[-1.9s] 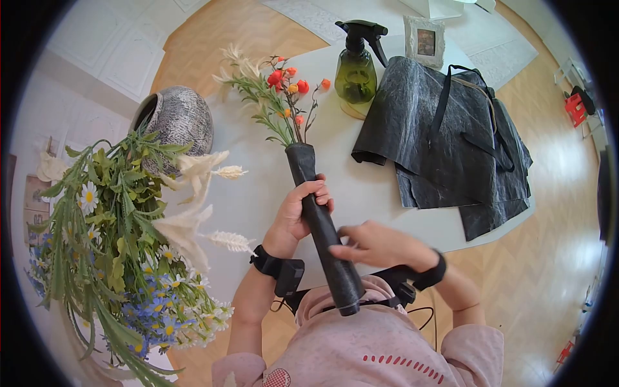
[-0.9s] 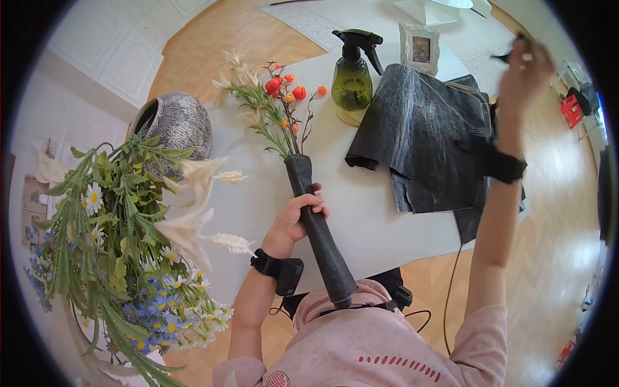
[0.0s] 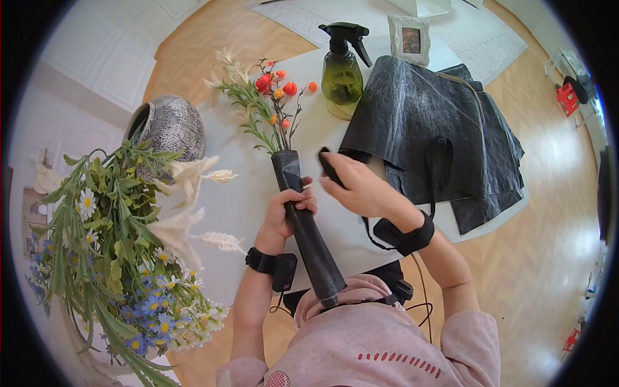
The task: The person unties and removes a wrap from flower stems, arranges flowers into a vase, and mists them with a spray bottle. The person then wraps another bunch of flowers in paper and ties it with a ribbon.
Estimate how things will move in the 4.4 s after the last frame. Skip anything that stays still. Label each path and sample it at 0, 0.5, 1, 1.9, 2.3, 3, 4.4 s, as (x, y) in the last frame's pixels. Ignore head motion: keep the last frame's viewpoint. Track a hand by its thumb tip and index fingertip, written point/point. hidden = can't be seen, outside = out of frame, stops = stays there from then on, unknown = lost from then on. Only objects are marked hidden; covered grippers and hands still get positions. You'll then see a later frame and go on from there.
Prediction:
black ribbon: (411, 227) (439, 213) (427, 211) (288, 210) (306, 207) (310, 211) (303, 196)
left hand: (301, 193)/(308, 182) (303, 185)/(306, 179) (295, 181)/(314, 196) (255, 201)/(247, 185) (306, 202)/(297, 209) (312, 210)/(303, 213) (313, 218)/(311, 226)
right hand: (322, 178)/(332, 172) (319, 221)/(320, 215) (299, 208)/(301, 206) (300, 214)/(307, 209) (302, 213)/(308, 210) (312, 215)/(328, 202) (280, 170)/(280, 155)

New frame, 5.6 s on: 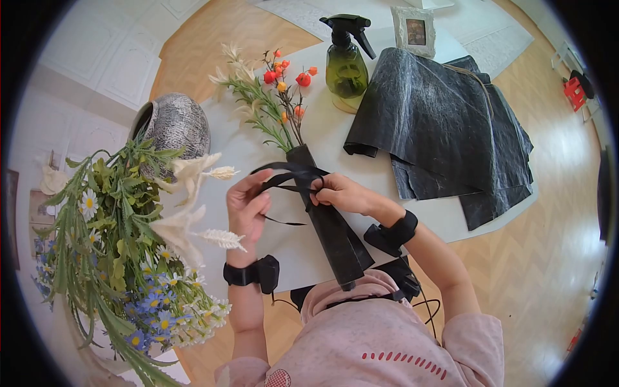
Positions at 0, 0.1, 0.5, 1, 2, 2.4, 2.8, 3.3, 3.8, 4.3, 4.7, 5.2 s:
black ribbon: (292, 182) (290, 192) (310, 210) (306, 215) (317, 195) (311, 198) (305, 200) (303, 196) (299, 194) (309, 188) (311, 195) (307, 195)
left hand: (271, 196)/(270, 167) (254, 191)/(255, 169) (283, 188)/(287, 169) (314, 186)/(321, 173) (288, 201)/(275, 207) (269, 195)/(267, 206) (253, 208)/(245, 217) (229, 203)/(223, 209) (214, 189)/(208, 205) (213, 191)/(208, 211) (243, 210)/(234, 194) (289, 199)/(284, 207)
right hand: (313, 196)/(316, 205) (314, 195)/(319, 205) (321, 204)/(311, 203) (319, 177)/(320, 173) (352, 168)/(354, 164) (378, 107)/(391, 131) (374, 121)/(387, 141) (368, 127)/(376, 147) (368, 132)/(381, 149) (375, 135)/(386, 151) (396, 135)/(410, 130) (330, 200)/(341, 199)

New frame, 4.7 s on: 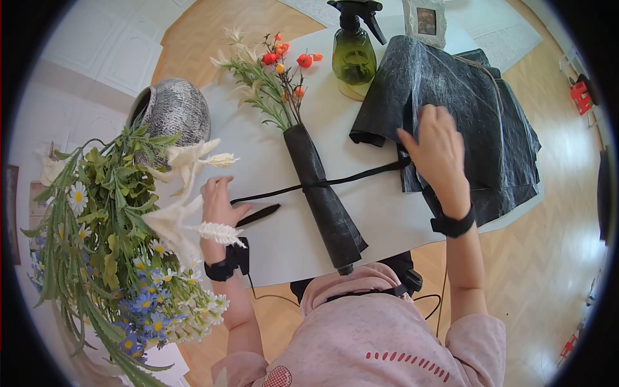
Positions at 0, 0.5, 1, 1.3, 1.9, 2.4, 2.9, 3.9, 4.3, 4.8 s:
black ribbon: (314, 185) (310, 184) (301, 180) (301, 177) (313, 177) (306, 173) (317, 184) (300, 195) (309, 189) (308, 189)
left hand: (243, 198)/(234, 182) (291, 188)/(286, 196) (295, 184)/(295, 185) (304, 179)/(299, 178) (301, 179)/(303, 176) (294, 179)/(288, 170) (313, 193)/(313, 173) (300, 172)/(313, 180) (289, 179)/(292, 180) (275, 193)/(275, 182)
right hand: (406, 124)/(421, 120) (334, 190)/(346, 189) (312, 156)/(311, 176) (310, 177)/(304, 176) (303, 184)/(313, 201) (305, 169)/(306, 184) (311, 182)/(313, 193) (314, 187)/(318, 177) (326, 179)/(334, 173) (343, 176)/(348, 175)

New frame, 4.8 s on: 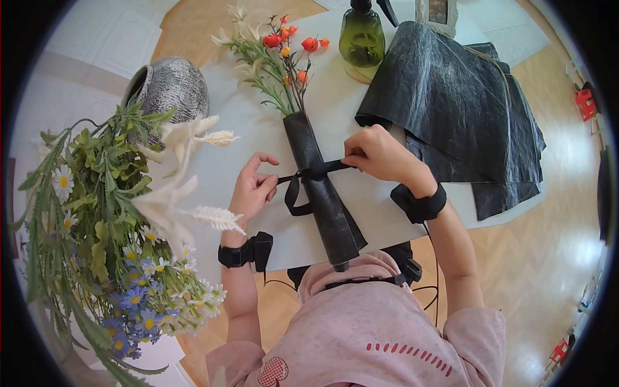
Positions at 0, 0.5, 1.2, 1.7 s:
flower bouquet wrapped in black paper: (304, 142) (304, 142) (277, 139) (244, 142)
black ribbon: (312, 172) (312, 180) (296, 199) (276, 194)
left hand: (276, 176)/(277, 164) (264, 168)/(264, 157) (293, 146)/(287, 135) (259, 144)/(247, 134)
right hand: (349, 159)/(354, 159) (343, 143)/(352, 134) (306, 176)/(296, 161) (306, 177)/(298, 165)

